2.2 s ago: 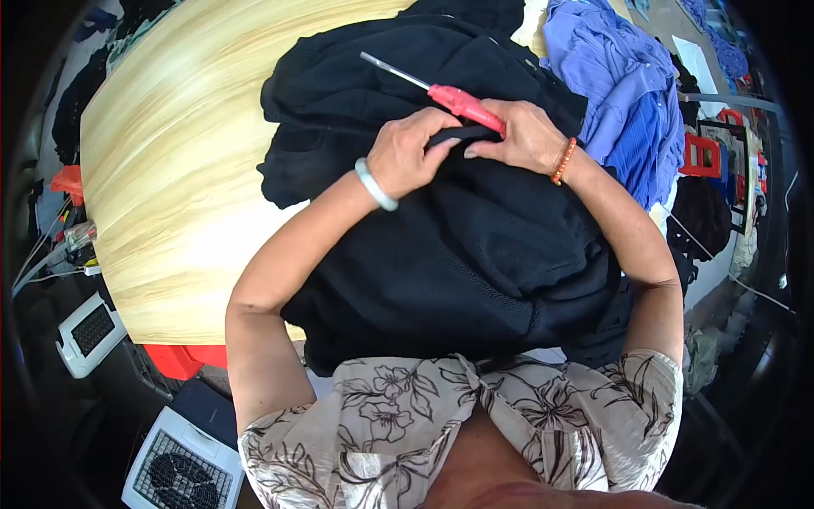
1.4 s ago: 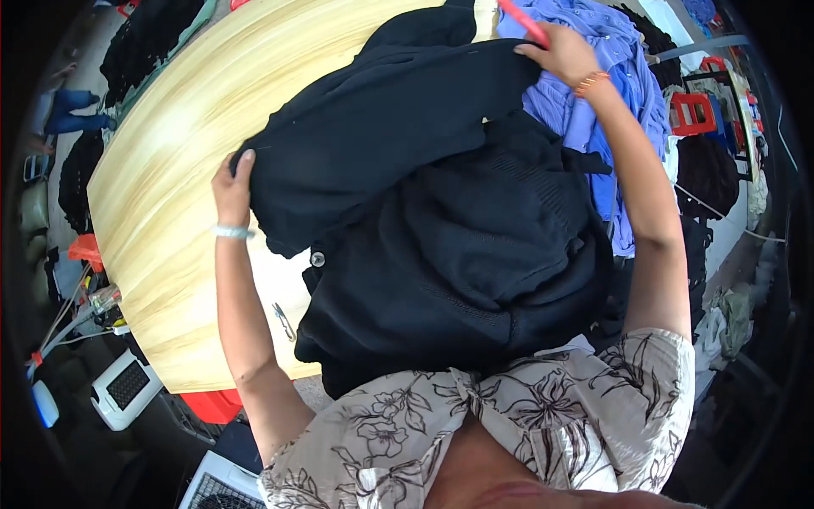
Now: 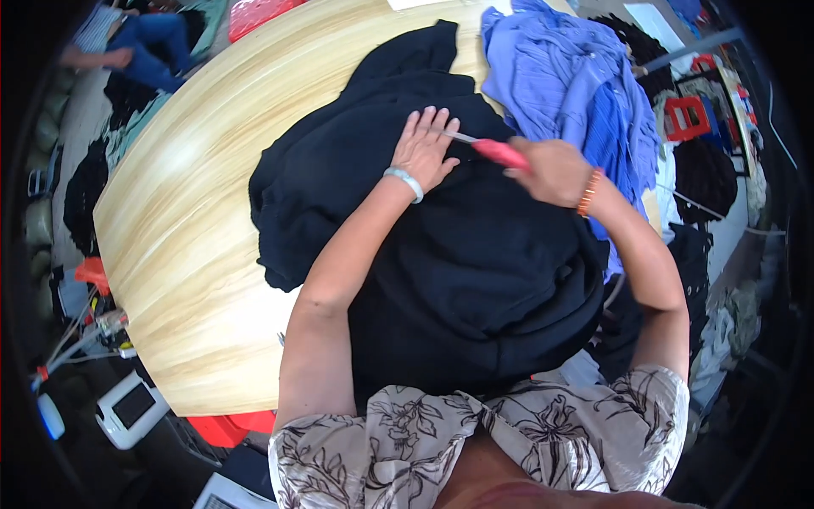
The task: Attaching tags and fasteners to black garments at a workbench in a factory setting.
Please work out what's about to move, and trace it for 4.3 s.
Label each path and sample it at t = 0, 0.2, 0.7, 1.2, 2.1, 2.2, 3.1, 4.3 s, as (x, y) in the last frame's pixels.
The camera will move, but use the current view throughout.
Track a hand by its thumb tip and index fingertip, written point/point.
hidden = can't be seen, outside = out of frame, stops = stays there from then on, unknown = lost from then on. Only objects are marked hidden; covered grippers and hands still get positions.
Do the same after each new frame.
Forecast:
red air blow gun with metal nozzle: (499, 153) (527, 165) (424, 206) (409, 234) (655, 383) (645, 386) (610, 295) (626, 311)
black buttoned cardigan: (439, 229) (417, 233) (408, 227) (404, 246) (430, 228) (430, 224) (526, 283) (505, 270)
left hand: (454, 160)/(455, 121) (418, 164)/(407, 125) (353, 180)/(332, 153) (315, 206)/(302, 181) (301, 192)/(293, 170) (301, 190)/(292, 169) (499, 263)/(497, 241) (481, 243)/(468, 220)
right hand: (512, 173)/(517, 155) (542, 186)/(549, 169) (448, 215)/(452, 191) (443, 222)/(444, 199) (647, 363)/(638, 357) (638, 370)/(629, 366) (587, 290)/(585, 292) (614, 324)/(610, 325)

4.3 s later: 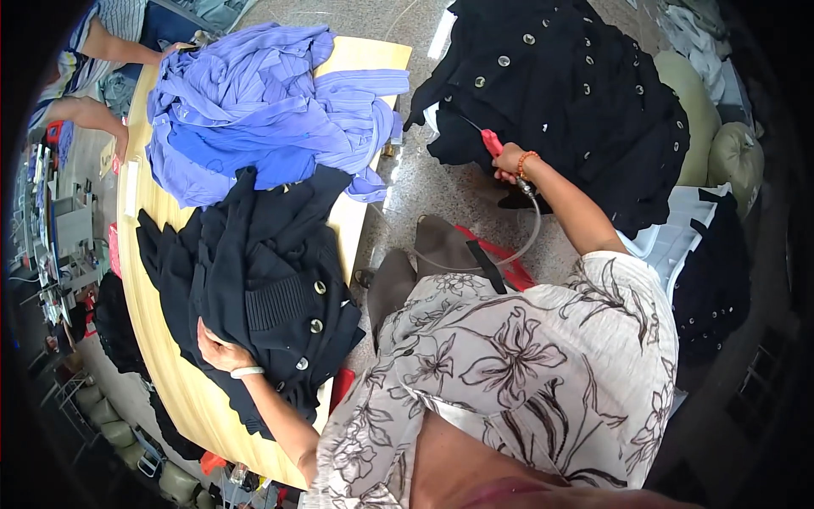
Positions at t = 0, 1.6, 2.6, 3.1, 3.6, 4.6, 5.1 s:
red air blow gun with metal nozzle: (491, 141) (458, 112) (460, 93) (361, 211) stops
black buttoned cardigan: (270, 293) (259, 285) (258, 305) (252, 370) (240, 369) (232, 355) (223, 381)
left hand: (205, 329)/(200, 319) (213, 330)/(208, 320) (211, 321)/(206, 314) (209, 318)/(202, 317) (252, 405)/(241, 403) (264, 425)/(254, 424) (188, 432)/(180, 432)
right hand: (497, 164)/(497, 167) (448, 98)/(450, 100) (454, 65)/(460, 61) (242, 318)/(202, 308) (175, 292)/(182, 282) (301, 372)/(278, 377) (135, 275)/(122, 288)

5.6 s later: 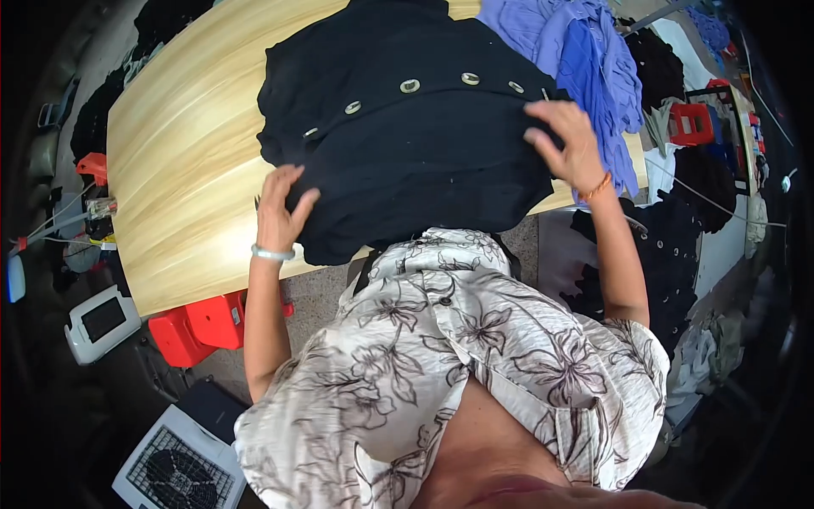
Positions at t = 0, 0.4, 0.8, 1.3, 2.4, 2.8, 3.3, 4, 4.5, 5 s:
black buttoned cardigan: (413, 143) (413, 144) (410, 146) (405, 146) (415, 133) (416, 116) (402, 135) (383, 137) (344, 135) (333, 132)
left hand: (311, 191)/(300, 168) (290, 210)/(283, 192) (299, 208)/(290, 172) (276, 205)/(283, 180) (320, 172)/(320, 163) (313, 175)/(311, 164) (310, 175)/(309, 168) (317, 151)/(317, 151) (281, 181)/(274, 190) (318, 153)/(314, 156)
right hand: (532, 134)/(532, 111) (525, 147)/(517, 131) (506, 170)/(512, 146) (519, 149)/(506, 137) (592, 92)/(583, 87) (697, 209)/(697, 183) (674, 439)/(681, 462) (655, 501)/outside (431, 219)/(412, 201) (429, 156)/(412, 151)

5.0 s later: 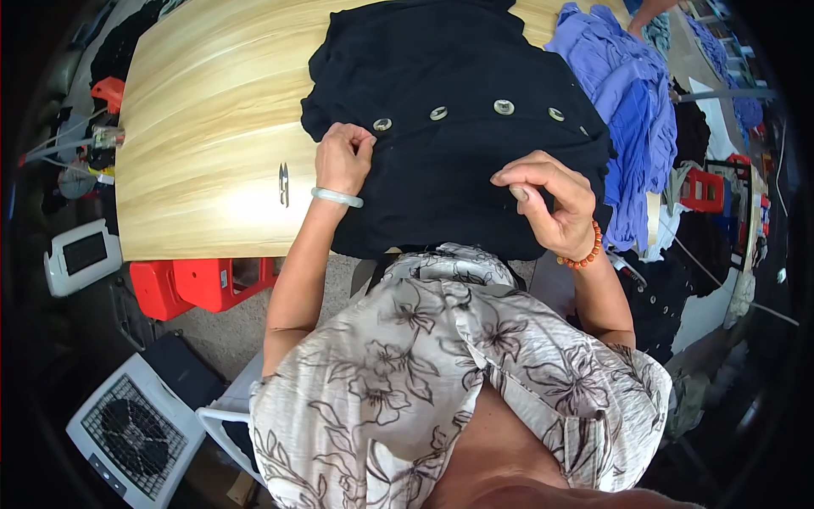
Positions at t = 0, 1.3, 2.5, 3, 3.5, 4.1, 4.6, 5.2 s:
black buttoned cardigan: (458, 140) (397, 153) (538, 150) (487, 126) (468, 118) (473, 125) (479, 122) (478, 138)
small metal thread snips: (284, 185) (254, 147) (407, 127) (395, 126) (380, 125) (376, 125) (387, 110) (523, 153)
left hand: (370, 137)/(366, 139) (390, 160)/(386, 159) (333, 126)/(331, 128) (351, 130)/(349, 132) (360, 138)/(359, 137) (363, 140)/(361, 138) (331, 157)/(332, 154) (497, 148)/(505, 142)
right hand: (515, 186)/(504, 177) (262, 157)/(266, 142) (405, 145)/(410, 140) (401, 140)/(409, 126) (388, 139)/(404, 130) (391, 140)/(399, 134) (399, 125)/(415, 116) (622, 230)/(620, 227)

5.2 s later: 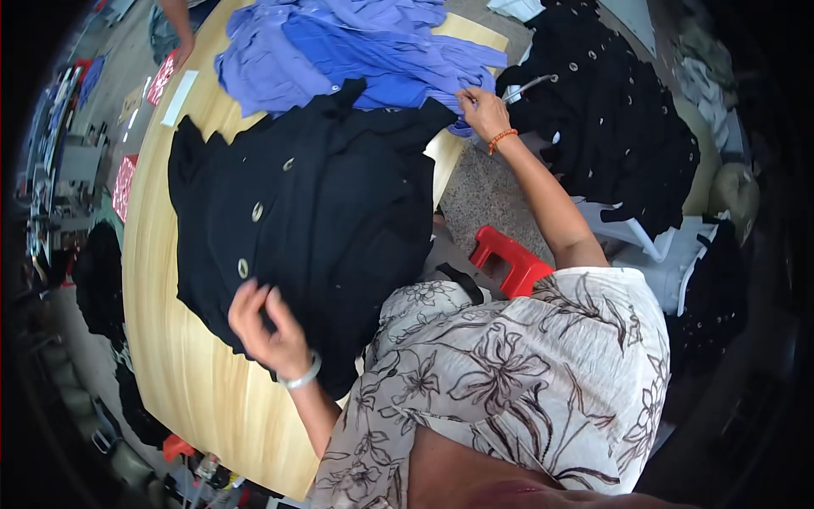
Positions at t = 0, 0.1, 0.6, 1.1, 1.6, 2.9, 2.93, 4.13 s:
black buttoned cardigan: (305, 229) (305, 207) (301, 223) (303, 231) (306, 241) (306, 241) (306, 241) (293, 237)
small metal thread snips: (314, 218) (327, 199) (386, 126) (388, 123) (399, 137) (263, 394) (258, 397) (269, 399)
left hand: (273, 293)/(266, 289) (335, 212)/(328, 202) (410, 166)/(406, 145) (423, 147)/(407, 129) (394, 137)/(392, 129) (270, 391)/(266, 393) (266, 387)/(262, 386) (285, 344)/(271, 345)
right hand: (459, 94)/(456, 93) (454, 100)/(451, 96) (436, 137)/(434, 139) (415, 103)/(411, 101) (393, 104)/(392, 117) (306, 131)/(306, 135) (293, 165)/(293, 170) unknown

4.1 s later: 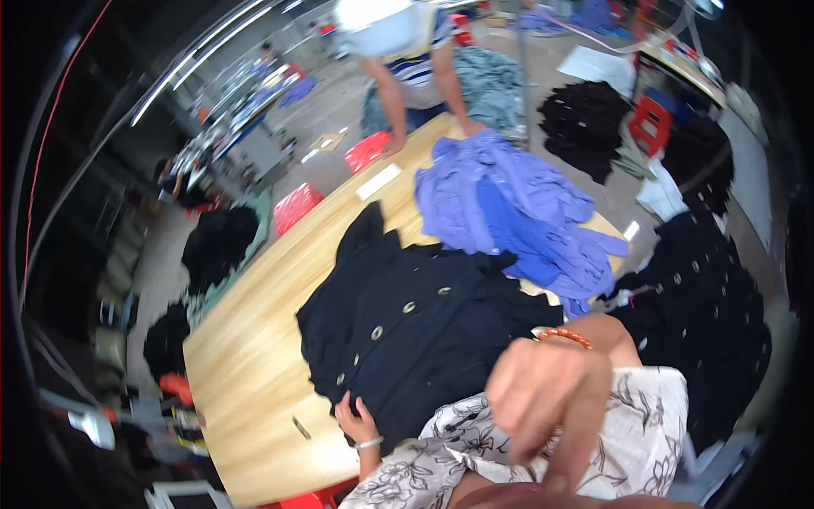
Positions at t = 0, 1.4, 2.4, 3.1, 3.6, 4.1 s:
black buttoned cardigan: (413, 337) (454, 320) (420, 343) (407, 338) (394, 351) (386, 341)
left hand: (359, 399)/(348, 393) (402, 335)/(400, 326) (347, 407)/(332, 394) (337, 415)/(334, 417) (364, 401)/(357, 401) (355, 397)/(355, 399)
right hand: (571, 479)/(542, 497) (645, 369)/(653, 364) (545, 343)/(541, 327) (476, 320)/(470, 315) (402, 336)/(392, 327) (366, 403)/(369, 393)

